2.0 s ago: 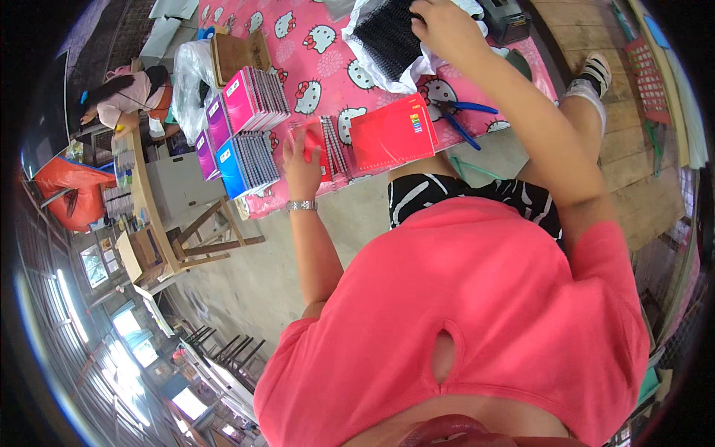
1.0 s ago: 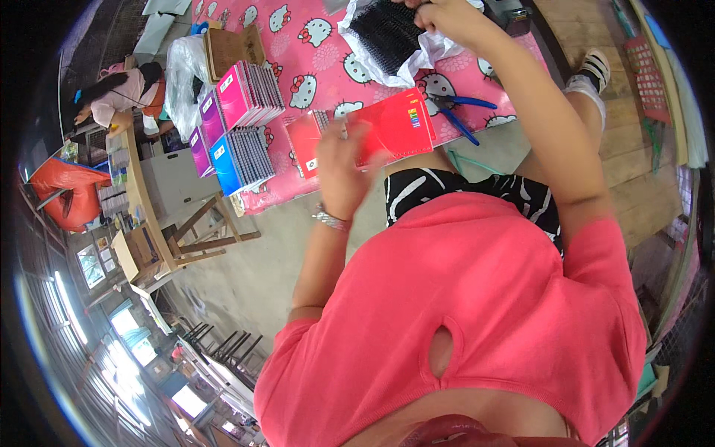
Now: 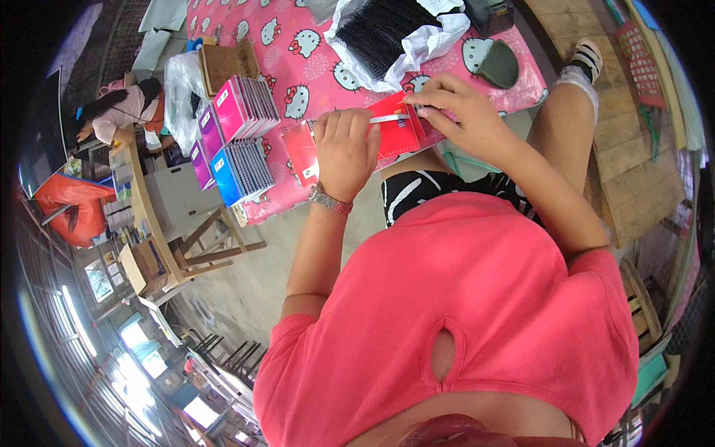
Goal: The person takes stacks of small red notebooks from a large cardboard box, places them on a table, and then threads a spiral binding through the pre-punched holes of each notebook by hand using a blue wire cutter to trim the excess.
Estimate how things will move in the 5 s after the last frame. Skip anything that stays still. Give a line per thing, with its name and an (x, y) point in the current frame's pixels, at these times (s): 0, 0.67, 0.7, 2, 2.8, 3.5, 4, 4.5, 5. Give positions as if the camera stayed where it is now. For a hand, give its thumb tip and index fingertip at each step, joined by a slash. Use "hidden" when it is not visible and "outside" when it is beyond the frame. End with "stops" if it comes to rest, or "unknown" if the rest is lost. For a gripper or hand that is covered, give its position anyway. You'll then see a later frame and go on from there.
blue-handled wire cutter: (437, 111) (437, 111) (437, 111) (437, 111) (437, 111) (437, 111) (434, 116) (338, 167) (372, 167)
dark green rubber pad: (499, 65) (499, 65) (499, 65) (411, 112) (376, 114) (491, 67) stops
small red notebook: (378, 123) (371, 129) (371, 129) (377, 135) (369, 134) (374, 112) stops
black spiral coil: (436, 111) (431, 122) (431, 123) (443, 131) (375, 128) (364, 106) (368, 104) (370, 102) (369, 97)
left hand: (371, 127)/(372, 112) (396, 130)/(391, 114) (398, 130)/(393, 114) (391, 138)/(373, 121) (369, 136)/(347, 123) (348, 132)/(340, 122) (350, 130)/(341, 123) (350, 133)/(345, 125) (348, 137)/(344, 127)
right hand: (426, 113)/(410, 101) (422, 129)/(408, 112) (421, 130)/(408, 111) (418, 118)/(403, 107) (406, 125)/(384, 115) (492, 85)/(492, 65) (456, 129)/(453, 95) (394, 170)/(375, 129) (384, 166)/(378, 154)

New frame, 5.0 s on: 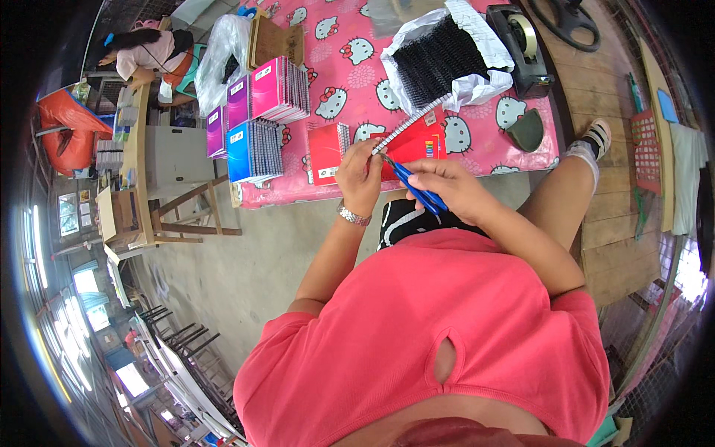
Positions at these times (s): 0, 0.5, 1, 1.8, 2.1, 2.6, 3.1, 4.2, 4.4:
blue-handled wire cutter: (413, 184) (464, 152) stops
dark green rubber pad: (526, 131) (526, 131) (526, 131) (526, 131) (526, 131) (526, 131) (526, 131) (465, 163) (459, 151)
small red notebook: (409, 132) (324, 152) stops
small red notebook: hidden (409, 154) (409, 154) (407, 150) (408, 149) (389, 146) (397, 148) (405, 156) (406, 161)
black spiral coil: (410, 122) (344, 152) (347, 151) (341, 153) (341, 153) hidden hidden hidden hidden
black spiral coil: hidden hidden hidden (443, 31) (470, 120) (462, 147) (466, 154) (478, 188) (470, 184)
left hand: (377, 151)/(376, 141) (305, 171)/(299, 164) (315, 177)/(305, 170) (425, 185)/(426, 172) (416, 176)/(419, 165) (416, 154)/(413, 142) (426, 154)/(424, 143) (429, 172)/(420, 153) (431, 172)/(420, 153)
right hand: (408, 188)/(402, 176) (470, 160)/(474, 139) (440, 65)/(447, 55) (450, 48)/(445, 33) (470, 126)/(456, 114) (453, 149)/(444, 136) (458, 157)/(448, 143) (469, 163)/(454, 150) (464, 163)/(452, 148)

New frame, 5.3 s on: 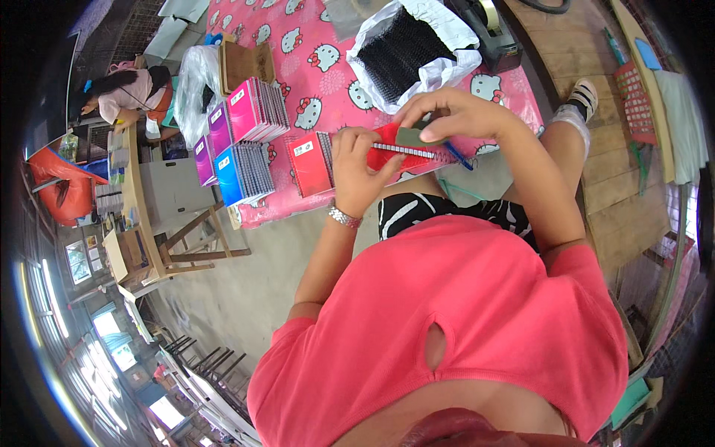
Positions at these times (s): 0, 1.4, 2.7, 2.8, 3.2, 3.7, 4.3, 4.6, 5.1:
blue-handled wire cutter: (457, 153) (431, 149) (470, 136) stops
dark green rubber pad: (416, 135) (510, 111) stops
small red notebook: (388, 155) (387, 126) (313, 152) (312, 155) (308, 162) stops
small red notebook: hidden hidden (391, 146) (391, 146) (391, 146) (391, 146) (388, 146) (377, 143) (379, 137)
black spiral coil: (408, 152) (380, 118) (330, 153) (330, 155) (323, 159) (324, 158) (324, 158) hidden hidden
black spiral coil: hidden hidden hidden hidden hidden (407, 34) (440, 120) (438, 130) (437, 129)
left hand: (399, 155)/(381, 137) (363, 147)/(359, 138) (312, 146)/(301, 128) (313, 159)/(299, 140) (311, 170)/(296, 154) (326, 174)/(311, 173) (407, 172)/(406, 159) (389, 151)/(389, 138) (394, 138)/(388, 128)
right hand: (424, 144)/(409, 134) (435, 164)/(434, 126) (398, 64)/(399, 53) (395, 61)/(397, 53) (400, 56)/(400, 57) (405, 40)/(397, 31) (432, 125)/(418, 112) (431, 135)/(417, 123) (434, 135)/(423, 124)

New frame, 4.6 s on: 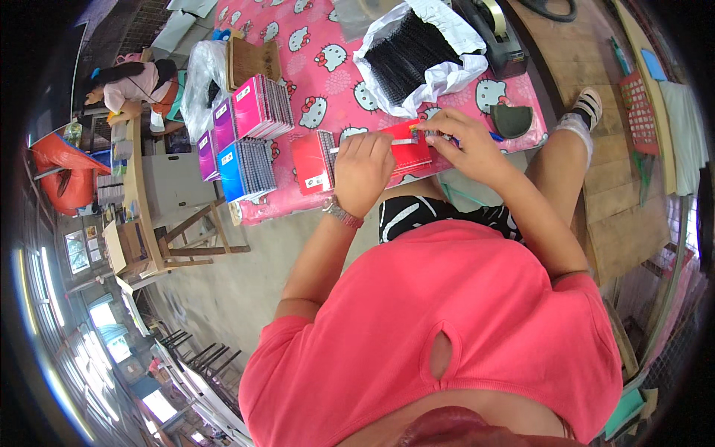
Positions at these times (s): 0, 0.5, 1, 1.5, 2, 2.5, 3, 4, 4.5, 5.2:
blue-handled wire cutter: (469, 139) (469, 139) (469, 139) (469, 139) (469, 139) (469, 139) (469, 139) (469, 139) (458, 147) (382, 171)
dark green rubber pad: (512, 121) (512, 121) (512, 121) (505, 114) (449, 147) (426, 143) (424, 138) (507, 123) (514, 119) (514, 119)
small red notebook: (380, 148) (381, 142) (386, 141) (389, 135) (401, 137) (407, 138) (410, 140) (409, 134) (412, 130) (412, 125)
black spiral coil: (440, 135) (439, 135) (442, 146) (436, 141) (436, 149) (431, 145) (423, 144) (404, 125) (405, 123) (406, 119)
left hand: (391, 155)/(392, 142) (397, 143)/(391, 132) (425, 151)/(421, 137) (430, 151)/(423, 139) (428, 156)/(416, 141) (430, 156)/(413, 138) (422, 155)/(401, 136) (385, 145)/(380, 137) (388, 142)/(379, 132) (384, 144)/(375, 131)
right hand: (433, 141)/(420, 129) (436, 141)/(426, 130) (440, 148)/(432, 123) (500, 123)/(514, 107) (472, 147)/(447, 131) (466, 145)/(439, 130) (447, 147)/(425, 128) (507, 133)/(506, 108) (470, 156)/(467, 124) (419, 172)/(407, 137)

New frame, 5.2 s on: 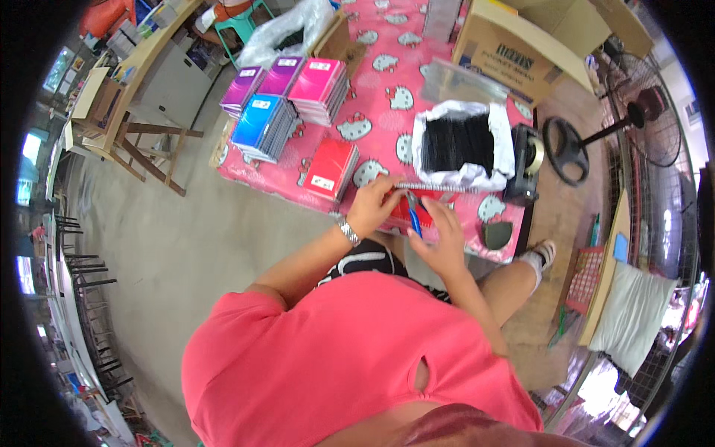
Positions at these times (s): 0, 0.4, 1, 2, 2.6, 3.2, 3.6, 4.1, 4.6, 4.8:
blue-handled wire cutter: (414, 216) (412, 217) (450, 226) (449, 241) stops
dark green rubber pad: (497, 235) (497, 235) (497, 235) (497, 235) (497, 235) (497, 235) (497, 235) (446, 224) (451, 216) (459, 221)
small red notebook: (427, 193) (428, 192) (329, 166) stops
black spiral coil: (429, 187) (429, 183) (346, 174) (345, 172) hidden hidden hidden hidden hidden hidden
black spiral coil: hidden hidden hidden (478, 121) (449, 218) (453, 230) (452, 246) (444, 249) (439, 241) (435, 237)
left hand: (399, 193)/(399, 179) (392, 194)/(398, 181) (308, 173)/(305, 167) (402, 226)/(410, 218) (412, 202)/(413, 191) (429, 218)/(436, 209) (423, 219)/(429, 209) (410, 220)/(414, 203) (410, 218)/(412, 198) (409, 219)/(412, 197)
right hand: (414, 232)/(427, 201) (407, 231)/(416, 200) (453, 217)/(464, 203) (477, 133)/(476, 125) (440, 212)/(439, 199) (447, 221)/(448, 204) (461, 223)/(469, 213) (447, 235)/(438, 210) (448, 230)/(438, 207) (454, 236)/(436, 214)

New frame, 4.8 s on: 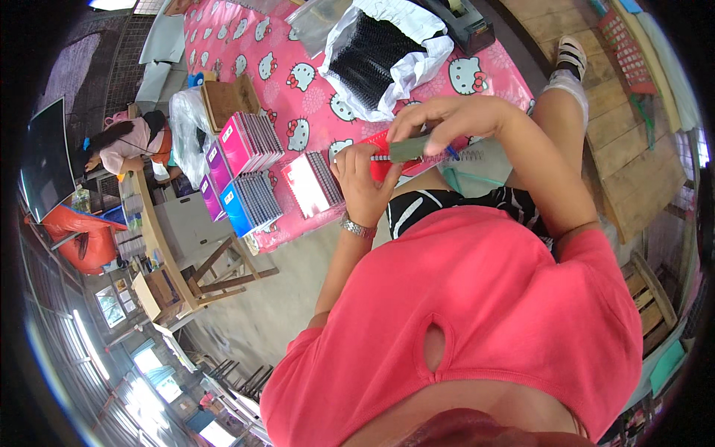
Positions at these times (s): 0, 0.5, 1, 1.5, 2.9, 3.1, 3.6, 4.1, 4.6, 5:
blue-handled wire cutter: (451, 151) (451, 151) (451, 151) (435, 123) (440, 126) (447, 131) stops
dark green rubber pad: (409, 146) (405, 142) (409, 143) (475, 86) stops
small red notebook: (378, 163) (378, 159) (389, 163) (366, 147) (287, 201) (303, 196) (298, 190) stops
black spiral coil: (436, 156) (411, 152) (387, 153) (366, 133) (300, 188) (325, 182) (321, 179) (326, 176) hidden hidden
black spiral coil: hidden hidden hidden hidden hidden hidden hidden (364, 27) (443, 175) (429, 127)
left hand: (399, 163)/(377, 147) (387, 161)/(369, 149) (382, 160)/(366, 149) (348, 168)/(338, 159) (279, 183)/(282, 173) (301, 166)/(294, 154) (310, 178)/(291, 162) (320, 160)/(307, 145) (387, 145)/(374, 132) (363, 142)/(349, 131)
right hand: (431, 156)/(402, 147) (423, 151)/(400, 140) (427, 149)/(404, 141) (450, 132)/(450, 105) (447, 134)/(444, 109) (411, 100)/(406, 81) (381, 56)/(381, 51) (375, 37)/(368, 30) (431, 190)/(439, 197) (419, 137)/(424, 144)

